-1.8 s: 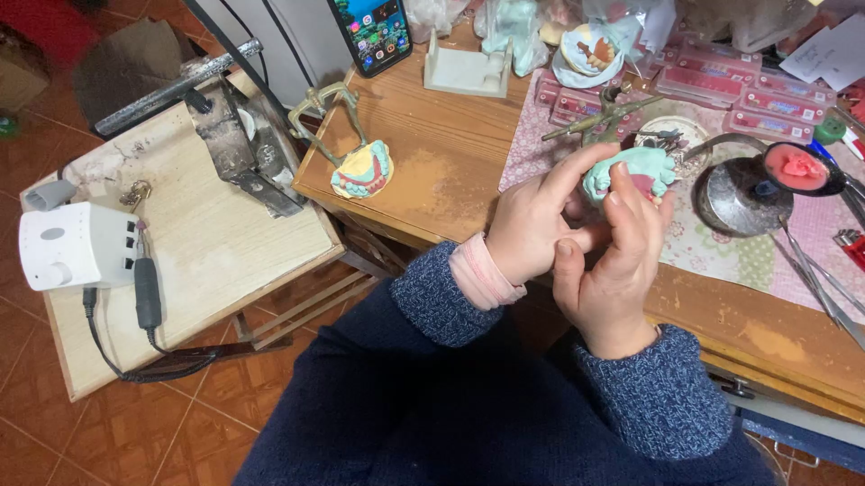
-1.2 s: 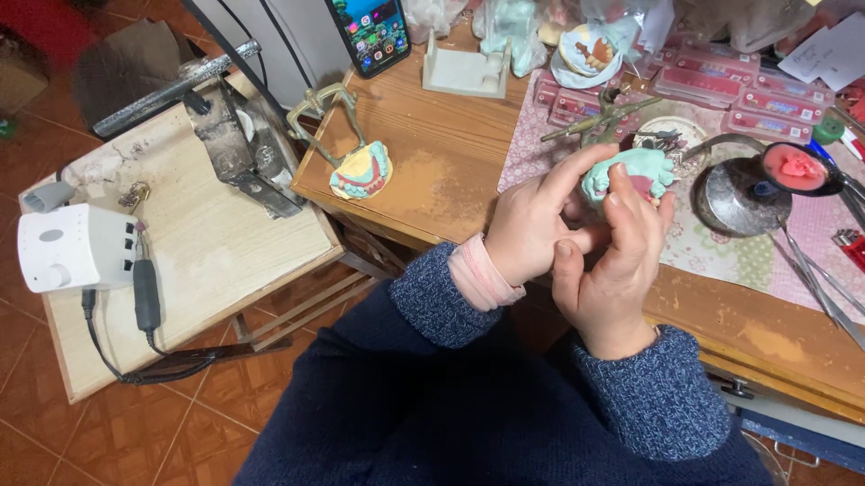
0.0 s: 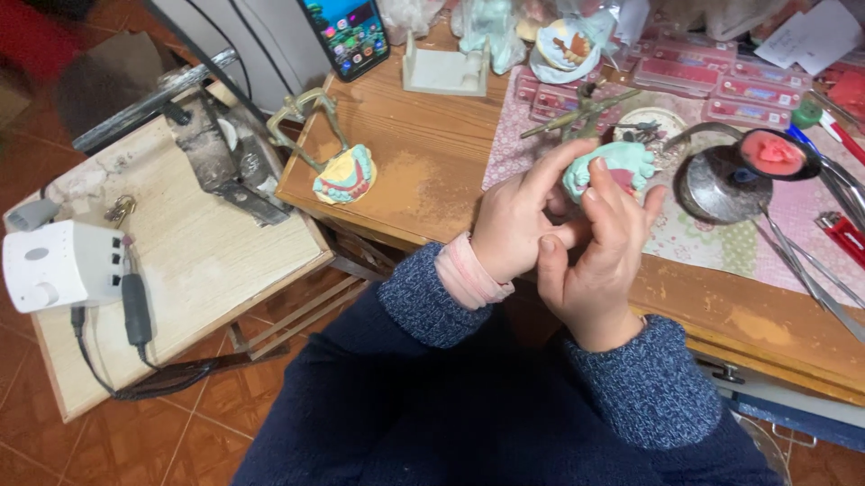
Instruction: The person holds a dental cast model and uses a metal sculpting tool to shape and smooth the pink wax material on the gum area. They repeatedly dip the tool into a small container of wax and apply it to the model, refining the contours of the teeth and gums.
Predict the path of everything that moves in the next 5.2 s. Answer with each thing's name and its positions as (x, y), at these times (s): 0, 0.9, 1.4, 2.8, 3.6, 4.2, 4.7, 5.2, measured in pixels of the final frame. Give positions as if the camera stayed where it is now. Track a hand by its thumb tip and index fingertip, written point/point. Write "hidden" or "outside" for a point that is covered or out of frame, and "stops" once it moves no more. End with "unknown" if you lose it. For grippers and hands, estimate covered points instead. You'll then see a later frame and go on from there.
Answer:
green dental cast with pink wax on a brass articulator: (610, 170) (612, 171) (612, 172) (611, 171) (612, 171) (611, 173) (603, 186) (602, 196)
left hand: (596, 225)/(585, 139) (588, 221)/(584, 143) (587, 221)/(583, 144) (588, 223)/(586, 144) (587, 226)/(584, 142) (585, 225)/(584, 145) (601, 237)/(584, 148) (596, 250)/(585, 156)
right hand: (543, 232)/(591, 192) (546, 235)/(592, 192) (547, 236)/(593, 194) (544, 236)/(588, 195) (544, 236)/(590, 195) (545, 236)/(588, 196) (607, 262)/(716, 226) (643, 276)/(731, 240)

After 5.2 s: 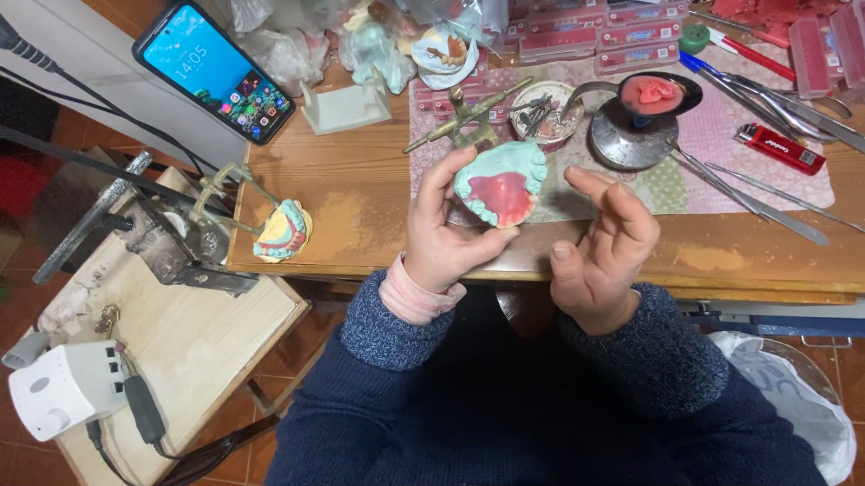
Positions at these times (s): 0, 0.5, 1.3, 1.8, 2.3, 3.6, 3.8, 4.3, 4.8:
green dental cast with pink wax on a brass articulator: (500, 182) (493, 185) (478, 170) (404, 153) (351, 185) (510, 165) stops
metal wax sculpting tool: (720, 185) (720, 185) (735, 172) (720, 167) (749, 207) (729, 155) (726, 157) (722, 153) (724, 147)
left hand: (514, 233)/(469, 151) (506, 234)/(461, 153) (497, 218)/(445, 144) (435, 197)/(365, 134) (375, 226)/(309, 162) (524, 212)/(485, 127) (523, 212)/(484, 128) (521, 209)/(481, 130) (520, 204)/(482, 127)
right hand: (558, 245)/(618, 189) (560, 239)/(614, 195) (737, 185)/(760, 187) (753, 205)/(751, 208) (753, 185)/(763, 183) (754, 145)/(731, 147) (754, 145)/(726, 147) (745, 144)/(724, 140) (749, 138)/(727, 138)

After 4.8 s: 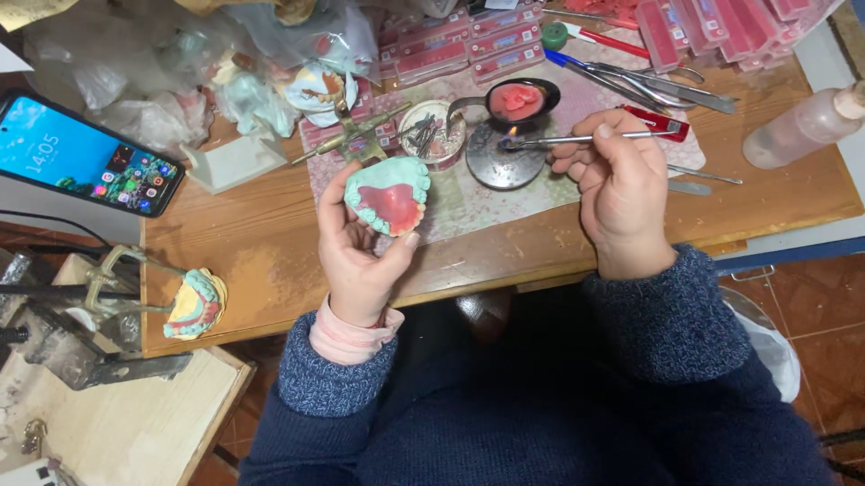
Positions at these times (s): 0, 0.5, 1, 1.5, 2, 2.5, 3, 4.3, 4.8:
green dental cast with pink wax on a brass articulator: (388, 194) (396, 201) (429, 211) (475, 221) (458, 224) (427, 169) (420, 173) (430, 186) (430, 186)
metal wax sculpting tool: (589, 138) (582, 142) (581, 139) (587, 145) (589, 147) (601, 147) (592, 143) (624, 121) (620, 123)
left hand: (413, 232)/(357, 165) (419, 240)/(367, 170) (446, 257)/(403, 180) (488, 269)/(453, 189) (472, 269)/(434, 190) (442, 225)/(395, 131) (431, 224)/(394, 128) (444, 229)/(405, 144) (443, 227)/(404, 144)
right hand: (606, 127)/(588, 130) (601, 133)/(586, 133) (596, 128)/(581, 131) (593, 137)/(579, 137) (598, 138)/(582, 138) (612, 136)/(596, 139) (613, 133)/(598, 133) (640, 110)/(626, 111) (635, 114)/(622, 112)

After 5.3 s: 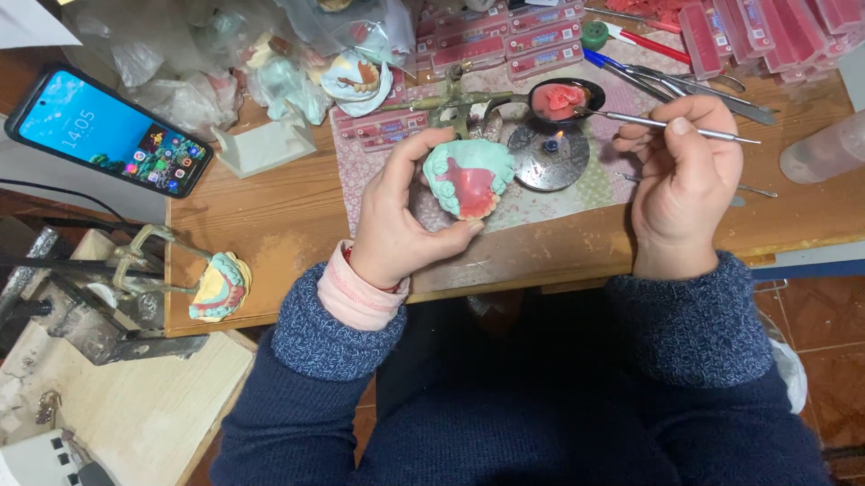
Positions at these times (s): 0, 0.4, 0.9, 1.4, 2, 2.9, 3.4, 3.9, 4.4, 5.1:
green dental cast with pink wax on a brass articulator: (469, 177) (469, 177) (468, 176) (470, 174) (467, 176) (461, 168) (451, 168) stops
metal wax sculpting tool: (672, 127) (679, 129) (688, 129) (605, 195) (650, 176) (668, 119) (592, 162) stops
metal spirit burner with wax cup: (549, 153) (549, 153) (549, 153) (549, 153) (549, 153) (549, 153) (549, 153) (542, 140) stops
left hand: (477, 223)/(445, 133) (476, 223)/(445, 133) (475, 218)/(444, 131) (476, 220)/(445, 129) (474, 222)/(444, 132) (473, 213)/(433, 123) (463, 213)/(423, 124) stops
right hand: (681, 119)/(669, 120) (689, 127)/(676, 123) (702, 128)/(692, 118) (615, 170)/(599, 185) (685, 146)/(657, 169) (671, 133)/(669, 127) (587, 172)/(597, 152) (558, 179)/(562, 156) (562, 182)/(584, 167) (554, 183)/(559, 165)

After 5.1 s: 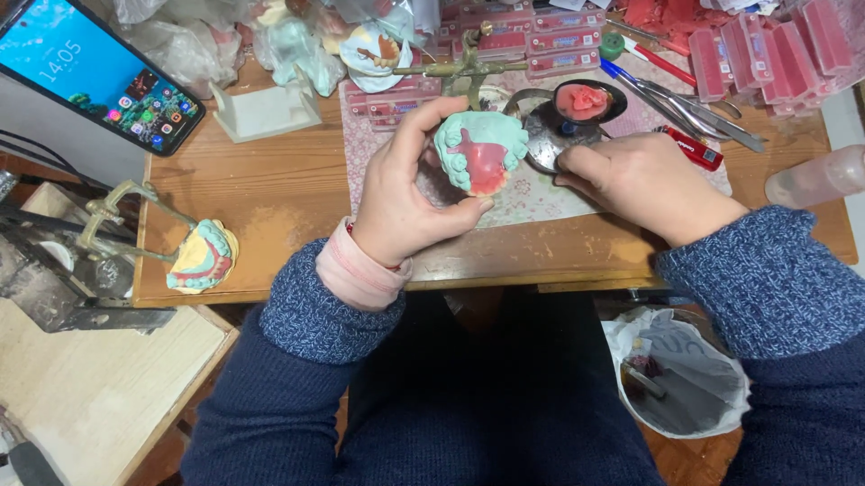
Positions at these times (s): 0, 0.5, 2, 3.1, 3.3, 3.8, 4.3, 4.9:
green dental cast with pink wax on a brass articulator: (481, 150) (479, 150) (479, 151) (472, 149) (473, 149) (455, 131) (451, 128) (382, 104)
left hand: (482, 200)/(459, 101) (481, 200)/(456, 103) (479, 201)/(457, 103) (477, 196)/(448, 100) (478, 195)/(451, 100) (468, 182)/(423, 90) (467, 178)/(421, 88) (410, 156)/(342, 72)
right hand: (568, 185)/(575, 167) (560, 190)/(571, 162) (573, 182)/(579, 167) (635, 86)/(637, 71) (636, 100)/(620, 71) (579, 177)/(631, 89) (547, 182)/(612, 125) (531, 258)/(529, 237)

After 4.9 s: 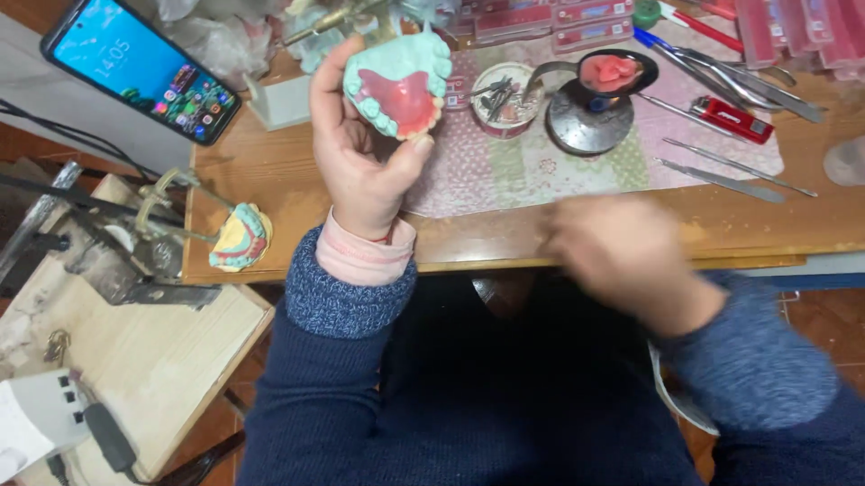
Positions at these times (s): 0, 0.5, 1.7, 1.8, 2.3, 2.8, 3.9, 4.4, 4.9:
green dental cast with pink wax on a brass articulator: (397, 84) (390, 73) (525, 88) (524, 90) (531, 101) (518, 101) stops
metal wax sculpting tool: (687, 116) (687, 116) (736, 99) (735, 100) (781, 78) (719, 105) stops
left hand: (427, 136)/(357, 53) (421, 122)/(351, 46) (533, 143)/(502, 37) (533, 146)/(503, 39) (535, 157)/(509, 48) (524, 156)/(493, 48) (521, 162)/(496, 54) stops
right hand: (555, 239)/(553, 218) (432, 241)/(454, 164) (747, 116)/(755, 112) (746, 113)/(746, 106) (770, 131)/(769, 106) (729, 98)/(704, 99) stops

